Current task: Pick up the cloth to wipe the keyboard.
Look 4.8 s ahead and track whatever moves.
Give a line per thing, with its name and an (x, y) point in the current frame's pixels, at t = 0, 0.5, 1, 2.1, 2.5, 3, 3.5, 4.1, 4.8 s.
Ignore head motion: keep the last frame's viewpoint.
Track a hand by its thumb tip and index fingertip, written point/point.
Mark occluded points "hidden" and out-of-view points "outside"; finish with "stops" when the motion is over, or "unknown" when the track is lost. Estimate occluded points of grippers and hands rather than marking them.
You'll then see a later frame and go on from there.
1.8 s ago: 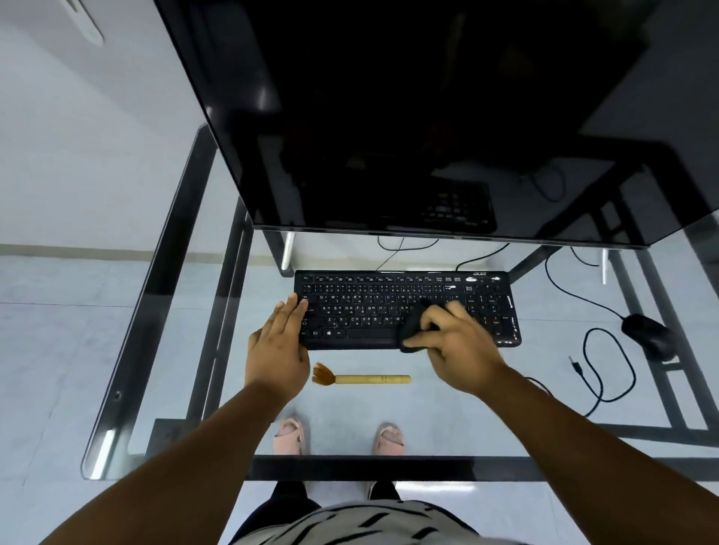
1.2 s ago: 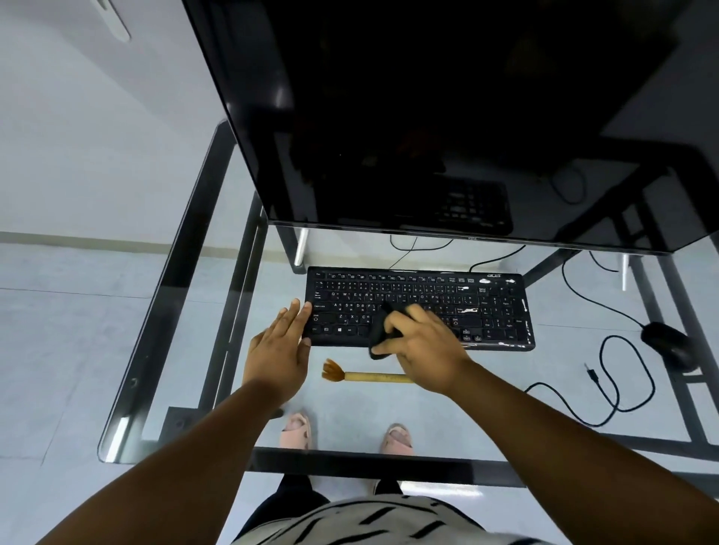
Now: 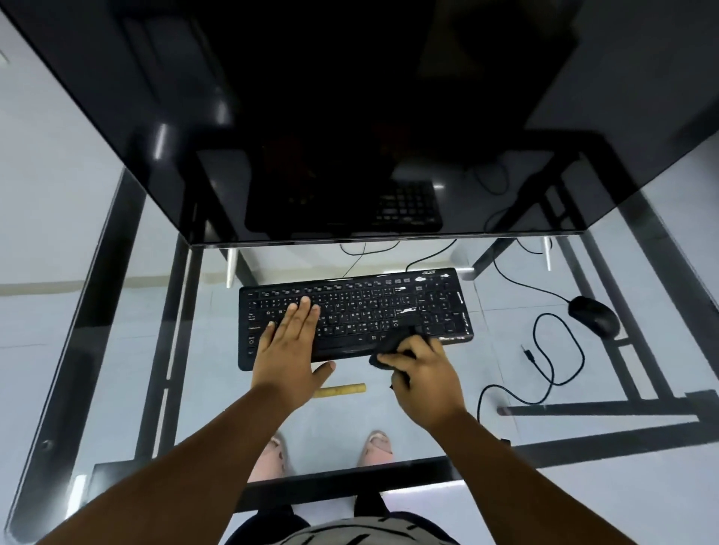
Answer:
black cloth: (392, 346) (442, 374) (461, 340) (442, 297) (428, 295) (437, 285) (380, 273) (376, 271) (330, 274)
left hand: (333, 355)/(312, 301) (354, 353)/(326, 280) (357, 356)/(330, 275) (358, 354)/(325, 273) (358, 353)/(321, 272) (353, 354)/(312, 274) (315, 358)/(272, 276) (309, 360)/(267, 277) (286, 363)/(245, 278)
right hand: (400, 370)/(381, 356) (448, 361)/(436, 342) (474, 331)/(469, 311) (457, 289)/(449, 277) (439, 288)/(427, 276) (450, 276)/(439, 264) (387, 280)/(371, 271) (381, 276)/(371, 269) (334, 278)/(325, 268)

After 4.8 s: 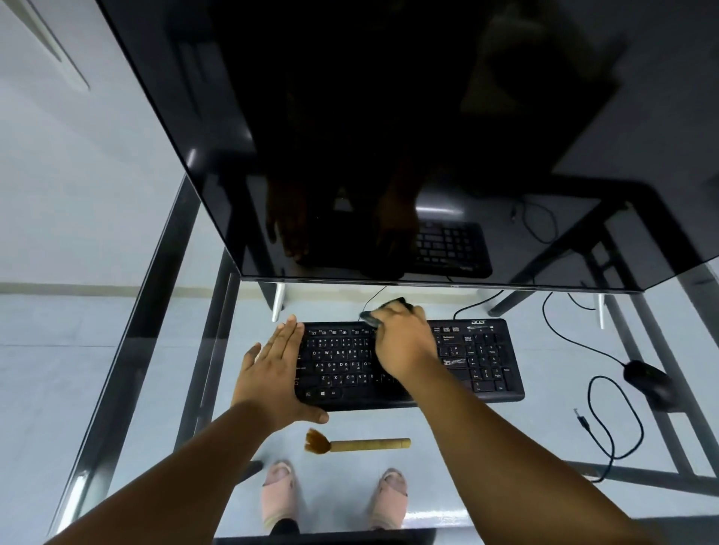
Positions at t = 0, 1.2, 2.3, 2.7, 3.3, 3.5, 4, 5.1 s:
black cloth: (379, 317) (444, 365) (477, 387) (471, 376) (424, 348) (417, 360) (414, 384) (403, 329)
left hand: (331, 410)/(295, 316) (386, 405)/(352, 319) (384, 406)/(352, 328) (362, 369)/(365, 350) (411, 363)/(378, 301) (405, 366)/(394, 325) (400, 383)/(387, 378) (321, 415)/(295, 319)
right hand: (384, 323)/(373, 310) (460, 377)/(440, 360) (496, 385)/(502, 383) (486, 376)/(488, 375) (451, 346)/(457, 335) (444, 359)/(448, 316) (434, 370)/(437, 365) (400, 332)/(401, 299)

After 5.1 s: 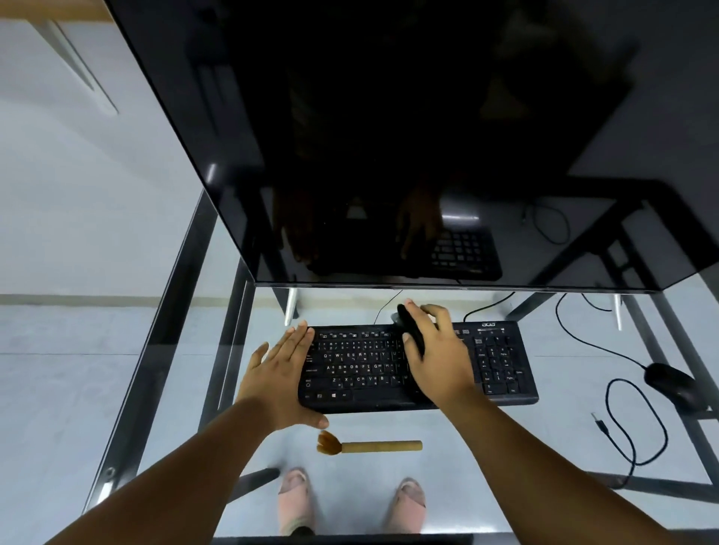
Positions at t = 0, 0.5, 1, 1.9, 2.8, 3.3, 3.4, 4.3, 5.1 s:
black cloth: (411, 331) (350, 329) (355, 327) (440, 340) (483, 341) (500, 337) (491, 336) (496, 335) (499, 341)
left hand: (332, 416)/(306, 322) (328, 413)/(303, 321) (327, 415)/(301, 318) (356, 399)/(312, 316) (429, 408)/(400, 314) stops
right hand: (408, 334)/(409, 302) (350, 344)/(344, 307) (361, 338)/(358, 303) (452, 362)/(439, 328) (500, 359)/(487, 327) (515, 352)/(507, 322) (503, 351)/(495, 320) (509, 355)/(504, 317) (490, 340)/(495, 323)

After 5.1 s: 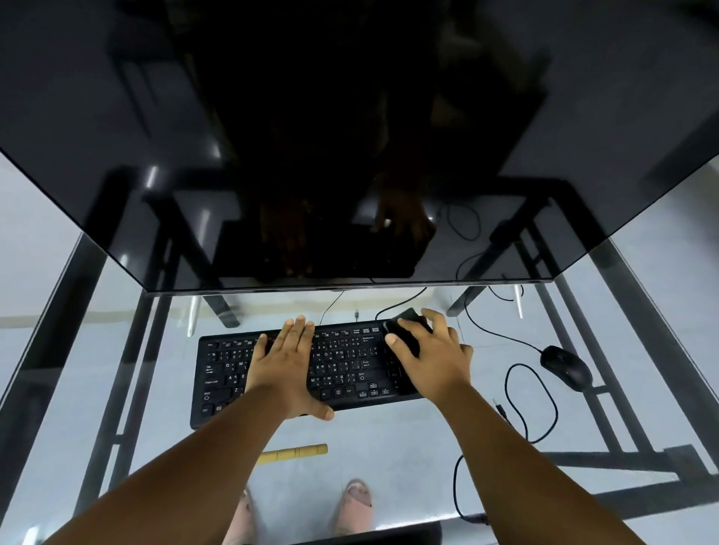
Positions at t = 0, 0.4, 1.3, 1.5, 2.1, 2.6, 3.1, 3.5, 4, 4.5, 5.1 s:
black cloth: (403, 337) (380, 376) (341, 401) (352, 402) (316, 407) (225, 417) (262, 394) (223, 393) (202, 359) (200, 406) (238, 343)
left hand: (335, 409)/(308, 316) (333, 408)/(293, 325) (282, 414)/(245, 339) (226, 379)/(211, 338) (190, 392)/(193, 350) (189, 393)/(194, 352) (186, 402)/(180, 361) (186, 411)/(176, 360) (189, 428)/(170, 361) (181, 440)/(160, 367) (186, 446)/(161, 371)
right hand: (392, 337)/(402, 319) (391, 399)/(370, 370) (370, 412)/(322, 405) (380, 418)/(337, 412) (346, 422)/(297, 419) (255, 425)/(209, 430) (292, 413)/(246, 397) (254, 404)/(209, 394) (232, 362)/(189, 353) (228, 413)/(185, 404) (253, 361)/(240, 323)

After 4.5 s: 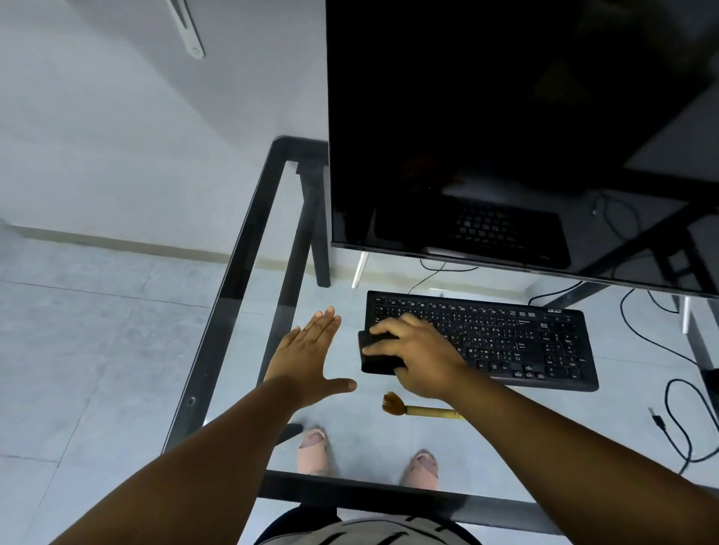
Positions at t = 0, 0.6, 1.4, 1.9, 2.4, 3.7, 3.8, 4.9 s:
black cloth: (376, 352) (407, 302) (479, 353) (537, 369) (556, 380) (499, 305) (477, 310) (495, 335)
left hand: (356, 377)/(338, 310) (363, 383)/(338, 314) (409, 383)/(386, 295) (453, 379)/(421, 294) (479, 382)/(462, 290) (434, 370)/(399, 283) (432, 370)/(396, 284) (462, 318)/(463, 305)
right hand: (400, 362)/(364, 347) (420, 321)/(409, 284) (500, 381)/(478, 341) (548, 394)/(539, 355) (562, 400)/(553, 365) (508, 319)/(503, 289) (490, 326)/(480, 293) (508, 350)/(515, 344)

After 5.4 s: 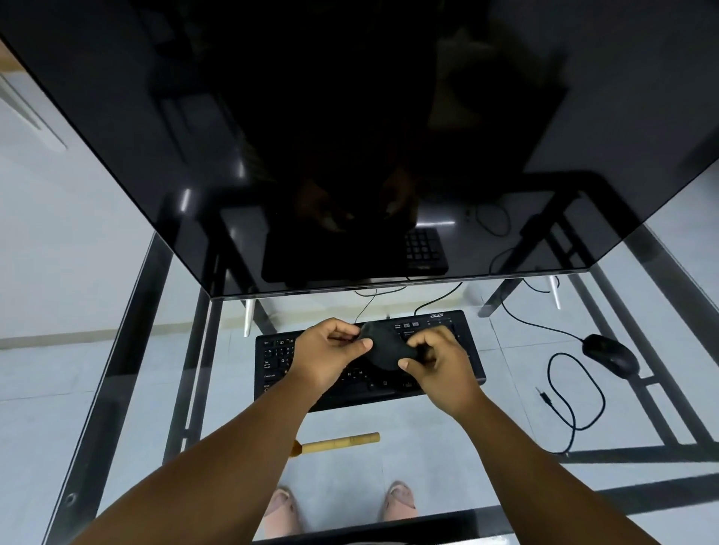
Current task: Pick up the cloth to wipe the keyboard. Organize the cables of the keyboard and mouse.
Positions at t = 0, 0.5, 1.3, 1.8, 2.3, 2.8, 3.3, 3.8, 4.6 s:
black cloth: (385, 346) (389, 353) (391, 355) (400, 354) (359, 392) (262, 446) (279, 467) (325, 475) (322, 478)
wooden-handled brush: (330, 444) (330, 444) (330, 444) (330, 444) (330, 444) (320, 445) (372, 452) (378, 465) (375, 466)
left hand: (369, 344)/(360, 335) (377, 334)/(369, 335) (372, 346)/(375, 344) (383, 365)/(374, 347) (346, 388)/(347, 377) (252, 411)/(264, 399) (265, 430)/(279, 422) (311, 446)/(310, 434) (297, 418)/(263, 398)
right hand: (402, 363)/(408, 349) (404, 367)/(410, 352) (426, 332)/(418, 352) (417, 347)/(423, 325) (375, 372)/(389, 356) (334, 438)/(326, 427) (363, 450)/(372, 448) (368, 465)/(385, 459) (398, 397)/(407, 391)

